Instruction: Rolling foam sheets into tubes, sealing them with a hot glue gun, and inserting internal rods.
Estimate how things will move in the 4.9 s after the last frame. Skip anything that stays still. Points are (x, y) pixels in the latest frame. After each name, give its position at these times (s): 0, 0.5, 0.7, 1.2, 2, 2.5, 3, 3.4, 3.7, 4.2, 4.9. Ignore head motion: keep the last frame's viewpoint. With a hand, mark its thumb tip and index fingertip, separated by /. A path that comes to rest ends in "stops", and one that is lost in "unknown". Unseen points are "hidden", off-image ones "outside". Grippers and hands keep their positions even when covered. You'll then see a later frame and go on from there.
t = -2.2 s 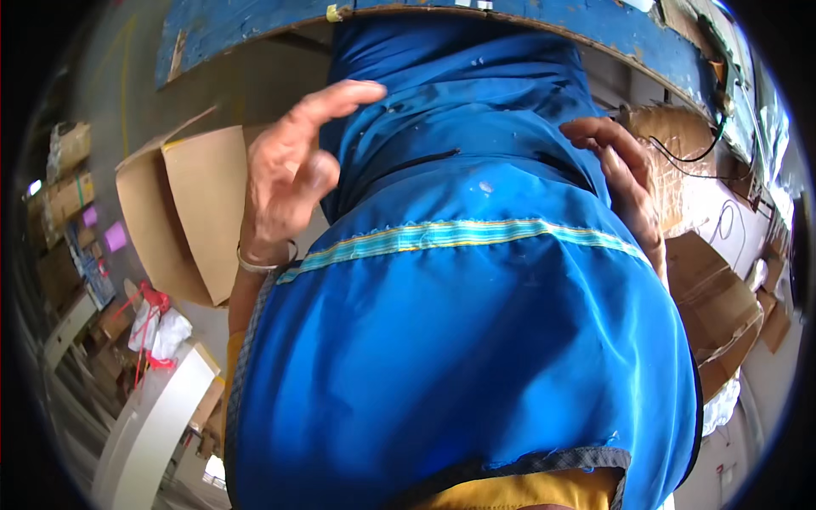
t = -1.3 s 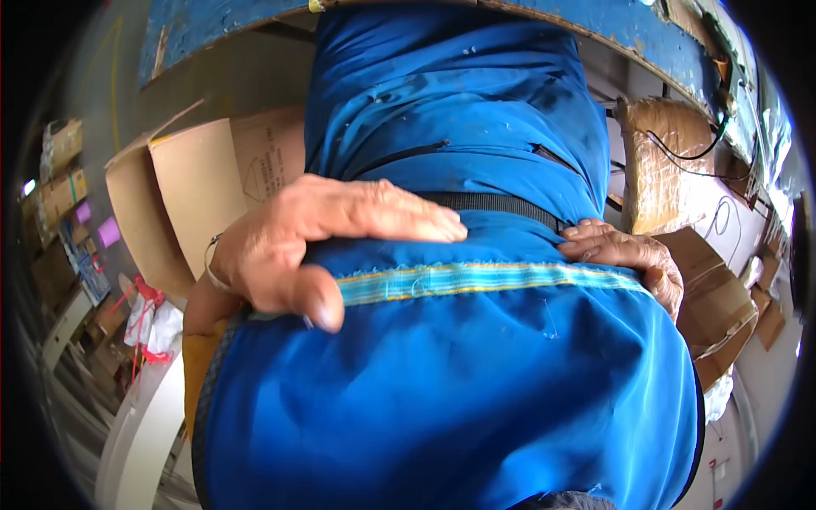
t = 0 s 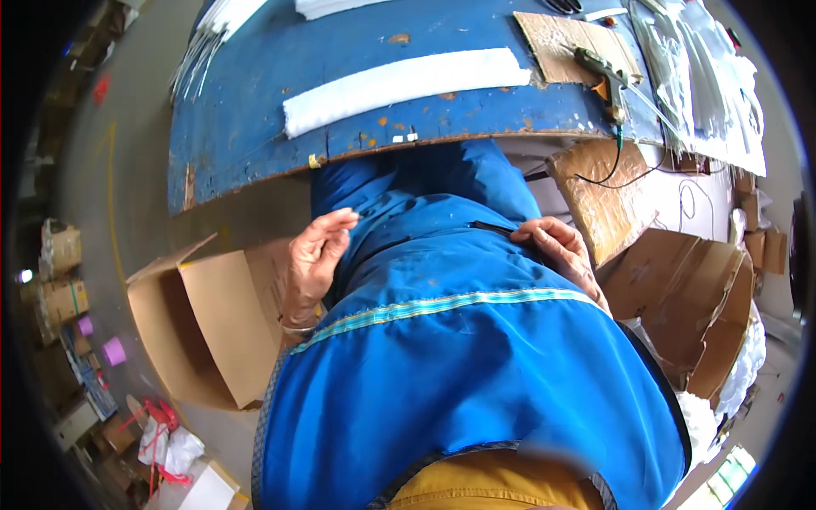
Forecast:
white foam strip with wire rod: (405, 80) (405, 80) (405, 80) (411, 95) (398, 98) (402, 96) (396, 104) (401, 104) (403, 105) (399, 107) (399, 99)
left hand: (346, 234)/(350, 212) (371, 134)/(370, 119) (448, 62)/(444, 47) (482, 77)/(476, 57) (494, 78)/(507, 64) (494, 80)/(502, 65) (496, 85)/(503, 71) (412, 93)/(413, 76) (410, 102)/(419, 87) (398, 112)/(410, 92) (452, 83)/(445, 72)
right hand: (537, 230)/(523, 229) (535, 134)/(531, 132) (526, 97)/(526, 92) (516, 88)/(518, 88) (510, 77)/(511, 84) (509, 74)/(508, 82) stops

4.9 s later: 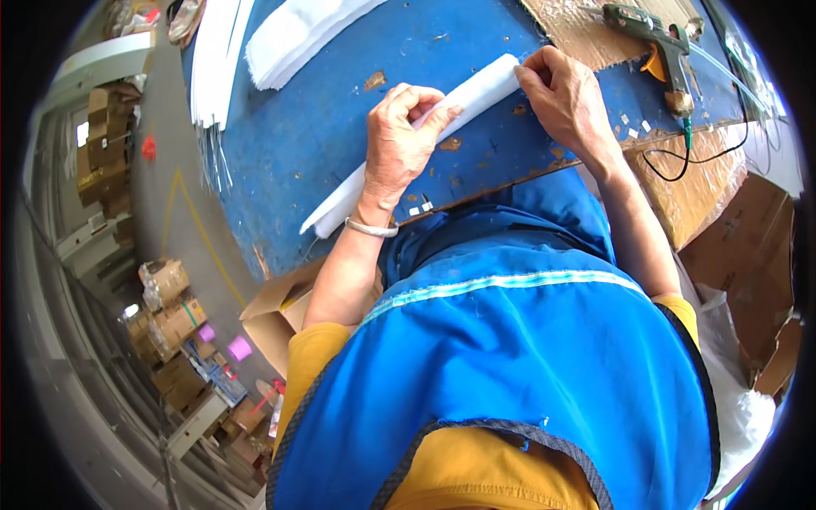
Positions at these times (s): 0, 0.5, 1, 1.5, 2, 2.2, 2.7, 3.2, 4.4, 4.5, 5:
white foam strip with wire rod: (414, 130) (414, 134) (427, 119) (453, 136) (417, 146) (422, 155) (457, 157) (426, 146) (394, 158) stops
left hand: (457, 112)/(444, 99) (452, 120)/(448, 104) (482, 105)/(453, 74) (451, 156)/(453, 128) (401, 177)/(419, 145) (407, 195)/(421, 158) (461, 207)/(456, 165) (466, 162)/(454, 140) (392, 166)/(384, 159) stops
right hand: (519, 68)/(528, 70) (519, 70)/(527, 73) (523, 72)/(530, 71) (517, 135)/(532, 118) (528, 136)/(538, 117) (533, 150)/(543, 137) (542, 168)/(545, 141) (505, 126)/(509, 120) (506, 75)/(517, 81) stops

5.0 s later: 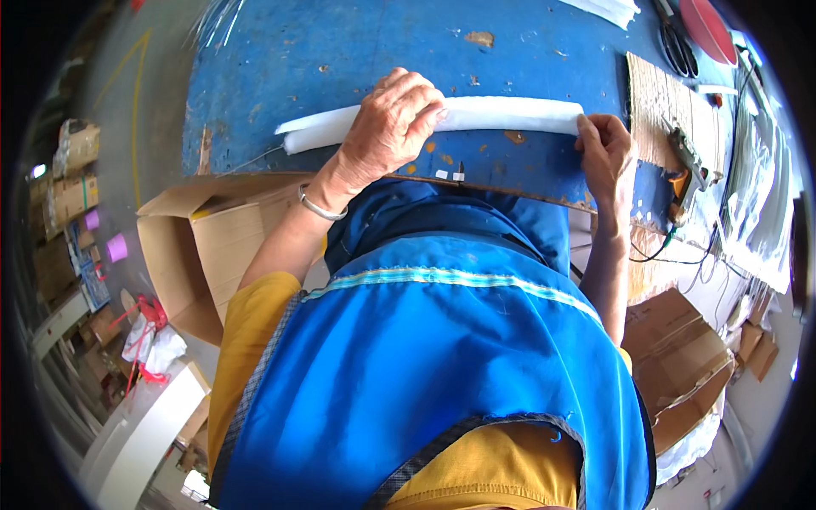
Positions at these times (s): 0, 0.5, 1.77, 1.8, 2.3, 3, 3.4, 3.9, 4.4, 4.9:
dark green hot glue gun: (690, 163) (690, 163) (687, 162) (688, 164) (687, 161) (509, 158) (504, 156) (509, 154) (518, 154) (533, 153)
left hand: (442, 113)/(437, 106) (442, 110)/(441, 105) (428, 110)/(448, 97) (428, 110)/(450, 96) (434, 106)/(450, 63) stops
right hand: (579, 114)/(580, 123) (509, 113)/(511, 97) (670, 175)/(687, 178) (672, 180)/(695, 185) (668, 182)/(685, 190) (493, 188)/(503, 170) (492, 184)/(499, 165) (495, 182)/(499, 162) (500, 184)/(508, 165) (513, 182)/(521, 166)

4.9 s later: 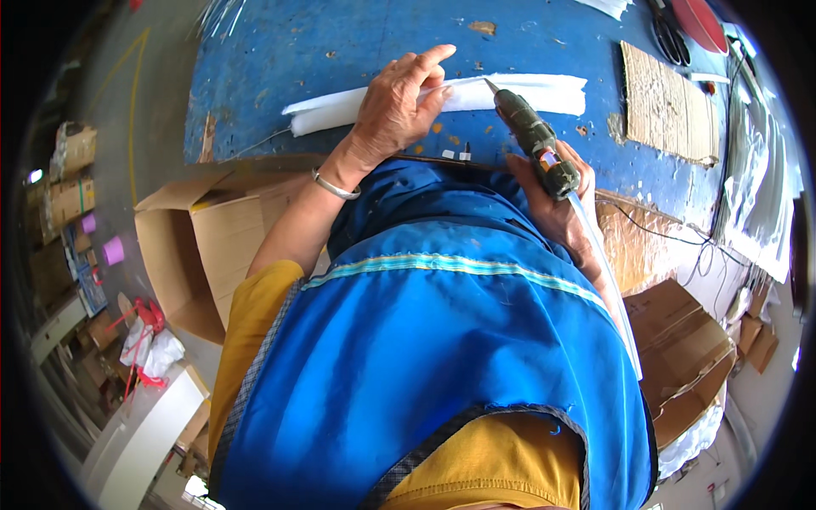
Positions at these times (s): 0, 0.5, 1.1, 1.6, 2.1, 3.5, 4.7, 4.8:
dark green hot glue gun: (535, 136) (551, 138) (564, 138) (575, 139) (585, 139) (609, 143) (668, 140) (675, 139)
right hand: (518, 163)/(525, 147) (527, 160)/(536, 145) (534, 158)/(550, 161) (545, 158)/(557, 158) (555, 156)/(564, 157) (576, 155)/(583, 149) (647, 140)/(636, 135) (660, 140)/(645, 138)

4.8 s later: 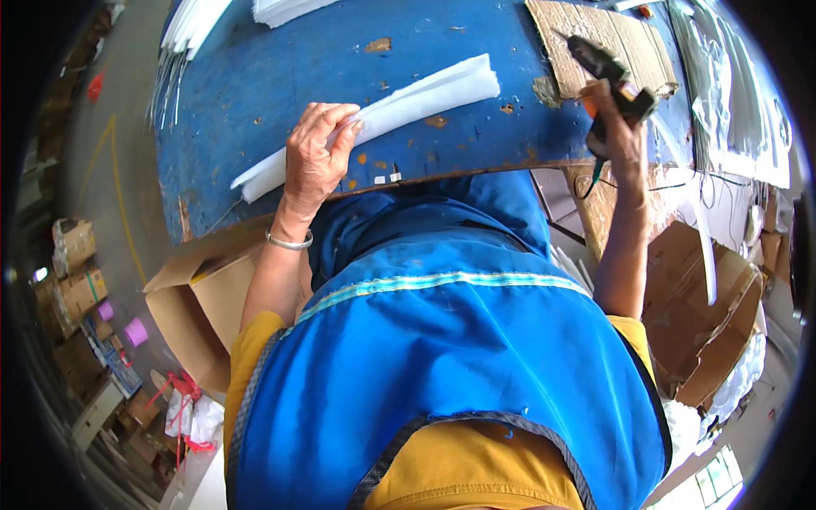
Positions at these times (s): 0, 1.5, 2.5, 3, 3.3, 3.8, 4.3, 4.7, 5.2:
left hand: (358, 124)/(355, 107) (359, 136)/(358, 129) (352, 146)/(365, 133) (357, 142)/(360, 129) stops
right hand: (597, 86)/(585, 90) (512, 66)/(472, 50) (510, 82)/(455, 86) (513, 91)/(490, 50) (507, 85)/(489, 50) (507, 80)/(495, 40) (514, 89)/(497, 75) (517, 103)/(493, 88) (525, 103)/(497, 77)

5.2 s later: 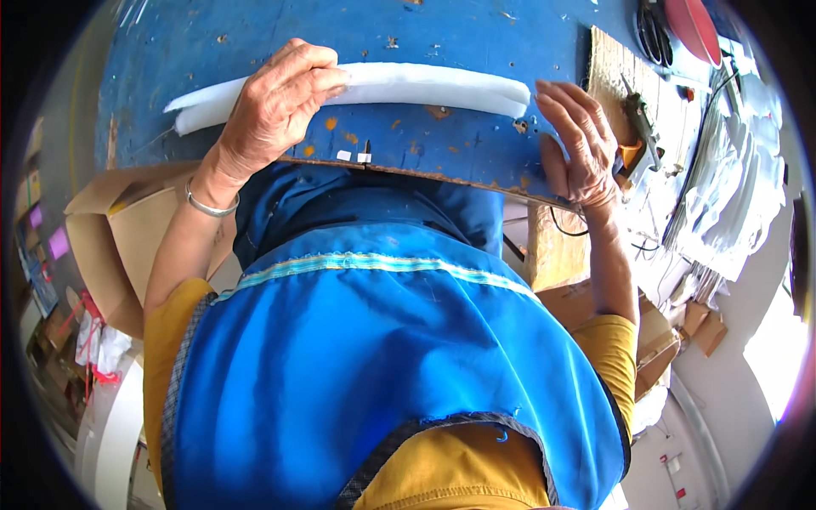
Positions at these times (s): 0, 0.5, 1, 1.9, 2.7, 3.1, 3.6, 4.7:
white foam strip with wire rod: (354, 83) (346, 84) (334, 82) (338, 85) (347, 82) (354, 78) (316, 81) (419, 59)
left hand: (331, 89)/(339, 79) (337, 90)/(340, 82) (346, 89)/(343, 79) (350, 86)/(354, 74) (321, 95)/(342, 72) (327, 98)/(348, 71) (235, 110)/(226, 61) (266, 135)/(275, 115)
right hand: (544, 128)/(533, 91) (502, 165)/(484, 98) (473, 180)/(449, 91) (394, 184)/(373, 89) (319, 155)/(357, 52) (454, 103)/(531, 59) (425, 111)/(448, 47) (526, 61)/(517, 9)

